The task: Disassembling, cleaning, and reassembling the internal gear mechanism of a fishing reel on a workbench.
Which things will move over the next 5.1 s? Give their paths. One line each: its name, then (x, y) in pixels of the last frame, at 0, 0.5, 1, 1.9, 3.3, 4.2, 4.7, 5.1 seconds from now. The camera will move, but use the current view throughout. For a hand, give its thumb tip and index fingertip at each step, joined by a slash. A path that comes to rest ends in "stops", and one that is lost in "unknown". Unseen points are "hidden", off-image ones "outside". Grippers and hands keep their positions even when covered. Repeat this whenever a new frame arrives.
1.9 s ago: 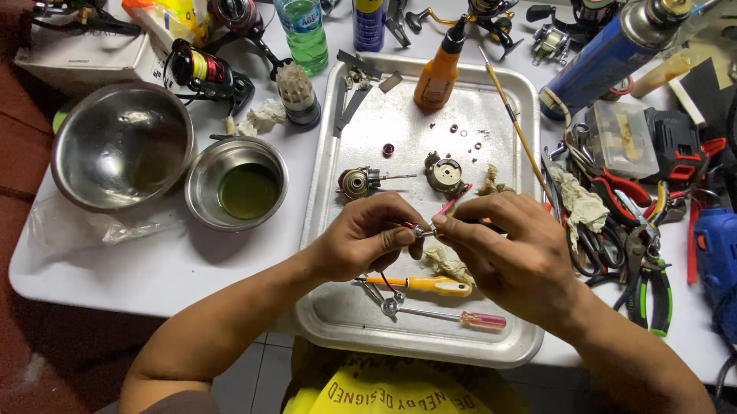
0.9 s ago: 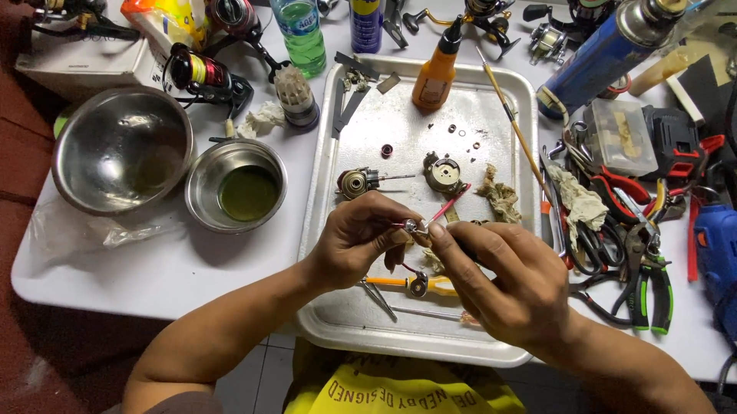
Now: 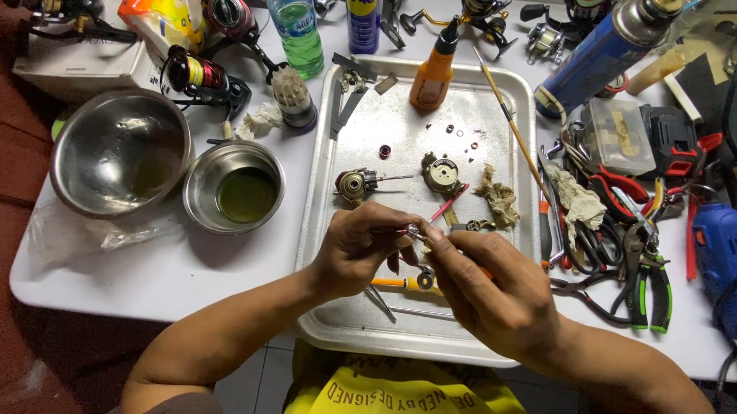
red bail wire with silver ends: (412, 253) (414, 251) (414, 246) (406, 251) (373, 284) stops
small black and orange screwdriver: (481, 269) (430, 244) (428, 244) hidden hidden hidden hidden hidden
left hand: (408, 244)/(411, 221) (407, 240)/(414, 225) (406, 241)/(414, 222) (403, 235)/(411, 216) (413, 267)/(426, 264) (418, 287)/(427, 292) (420, 286)/(425, 293) (419, 282)/(428, 285)
right hand: (434, 259)/(432, 232) (436, 264)/(433, 235) (437, 264)/(433, 235) (446, 255)/(442, 231) (449, 272)/(435, 262) (449, 291)/(434, 280) (450, 293)/(433, 282) (443, 287)/(431, 279)

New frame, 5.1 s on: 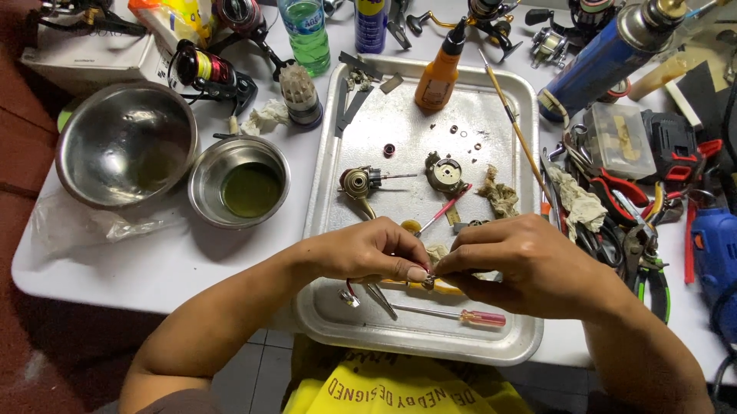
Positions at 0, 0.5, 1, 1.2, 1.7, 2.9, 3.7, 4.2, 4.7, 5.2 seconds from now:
red bail wire with silver ends: (374, 284) (373, 283) (373, 280) (373, 280) (367, 257) (397, 266) (381, 246) (378, 256) (382, 272) (384, 266)
crumpled stained tissue: (439, 253) (439, 253) (439, 253) (439, 253) (439, 253) (439, 253) (439, 253) (440, 259) (438, 240) (420, 228)
left hand: (422, 279)/(430, 282) (421, 274)/(427, 278) (422, 269)/(428, 275) (422, 270)/(429, 272) (409, 235)/(423, 241) (415, 242)/(429, 233) (405, 210)/(417, 208) (410, 212)/(424, 223) (422, 231)/(433, 240) (420, 220)/(426, 235)
right hand: (447, 283)/(434, 275) (448, 275)/(439, 270) (450, 269)/(440, 264) (448, 272)/(438, 265) (454, 252)/(447, 240) (444, 263)/(446, 249) (482, 261)/(491, 245) (457, 268)/(448, 259) (452, 251)/(446, 238) (432, 242)/(427, 224)

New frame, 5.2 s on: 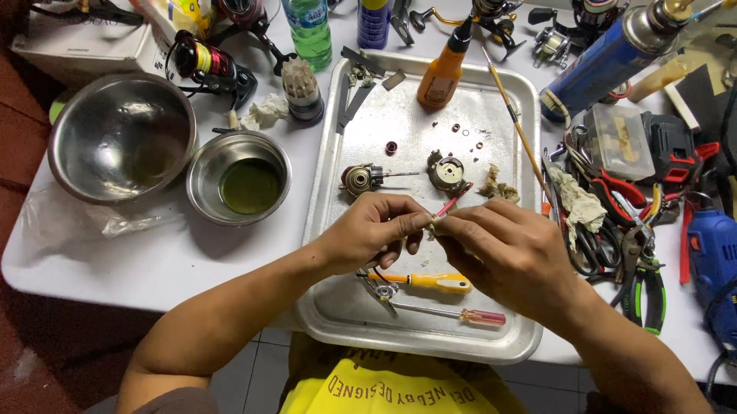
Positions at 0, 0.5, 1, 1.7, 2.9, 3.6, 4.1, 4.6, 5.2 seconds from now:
red bail wire with silver ends: (389, 265) (384, 275) (426, 228) (427, 239) (402, 234) (451, 189) (447, 182) (446, 171) (397, 100)
crumpled stained tissue: (435, 228) (442, 245) (450, 266) (440, 274) (465, 259) stops
left hand: (426, 219)/(431, 234) (429, 234)/(431, 251) (423, 235)/(430, 235) (423, 243)/(429, 246) (407, 194)/(425, 184) (425, 220)/(438, 205) (420, 215)/(425, 200) (422, 211)/(427, 193) (362, 142)/(348, 106)
right hand: (439, 241)/(435, 223) (450, 252)/(438, 247) (442, 234)/(444, 237) (439, 247)/(443, 246) (426, 277)/(426, 245) (481, 214)/(486, 192) (474, 213)/(477, 192) (470, 216)/(469, 186) (428, 118)/(425, 104)

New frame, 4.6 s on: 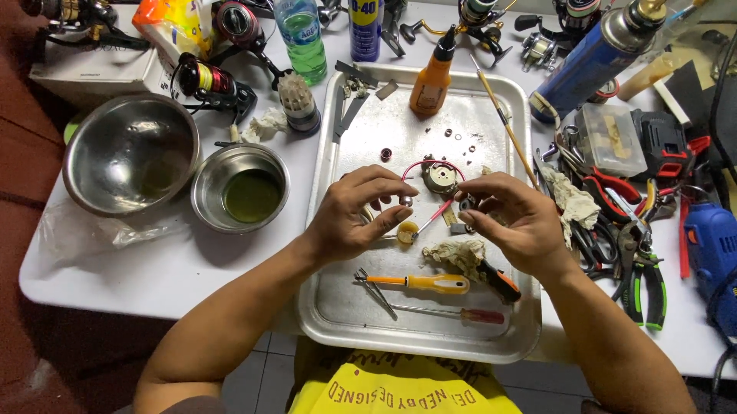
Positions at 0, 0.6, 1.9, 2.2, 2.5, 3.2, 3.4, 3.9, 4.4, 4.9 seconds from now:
red bail wire with silver ends: (433, 173) (386, 108) (379, 128) stops
crumpled stained tissue: (457, 255) (457, 255) (447, 255) (433, 241) (400, 220) (335, 156) (339, 167) (365, 176) (402, 226) (484, 253)
left hand: (411, 211)/(416, 195) (352, 149)/(338, 116) (408, 204)/(414, 198) (442, 272)/(450, 217) (407, 224)/(413, 213) (342, 156)/(363, 147) (345, 165)/(350, 189) (384, 181)/(381, 167) (414, 234)/(420, 197) (419, 236)/(424, 182)
right hand: (460, 215)/(457, 187) (417, 124)/(414, 111) (464, 265)/(459, 247) (454, 254)/(445, 246) (464, 224)/(456, 212) (487, 188)/(480, 177) (486, 187)/(478, 179) (486, 189)/(480, 179) (461, 225)/(459, 200) (483, 251)/(486, 243)

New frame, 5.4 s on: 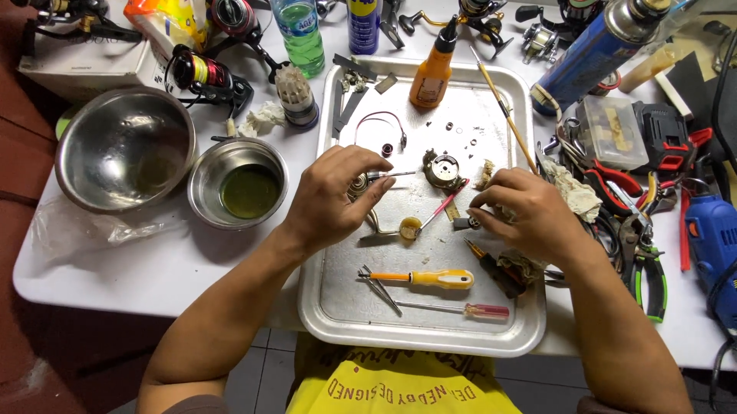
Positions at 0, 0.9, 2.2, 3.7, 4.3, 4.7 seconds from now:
metallic reel rotor: (442, 170) (442, 170) (412, 182) (382, 158) (388, 166) (394, 172)
small pink-handled brush: (443, 205) (448, 191) (471, 169) (445, 196) (441, 198) (466, 194)
left hand: (391, 182)/(394, 170) (381, 170)/(381, 151) (407, 212)/(405, 164) (390, 174)/(362, 129) (365, 146)/(382, 136) (367, 151)/(395, 146)
right hand: (474, 212)/(475, 205) (460, 200)/(450, 189) (464, 190)/(456, 143) (433, 208)/(426, 203) (429, 213)/(420, 208) (450, 208)/(442, 199)

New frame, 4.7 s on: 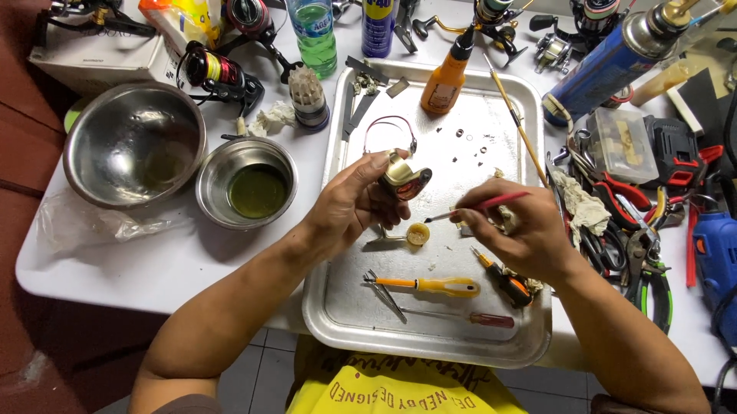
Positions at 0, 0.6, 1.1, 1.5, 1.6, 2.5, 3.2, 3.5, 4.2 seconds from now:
metallic reel rotor: (404, 177) (412, 191) (412, 188) (416, 192) (416, 192) (416, 191) (411, 188) (409, 182) (413, 190)
small pink-handled brush: (481, 205) (522, 190) (503, 224) (505, 221) (509, 218) (522, 214) (515, 211) (499, 225) (514, 217)
left hand: (381, 156)/(407, 152) (396, 172)/(421, 175) (392, 168)/(418, 172) (399, 172)/(420, 174) (402, 174)/(421, 175) (400, 176)/(419, 171) (399, 174)/(414, 153) (393, 169)/(409, 150) (394, 172)/(419, 163)
right hand: (463, 218)/(455, 208) (500, 194)/(497, 187) (474, 217)/(480, 211) (477, 218)/(482, 208) (483, 214)/(485, 206) (501, 208)/(500, 202) (489, 202)/(488, 202) (475, 216)/(472, 210) (486, 208)/(487, 203)

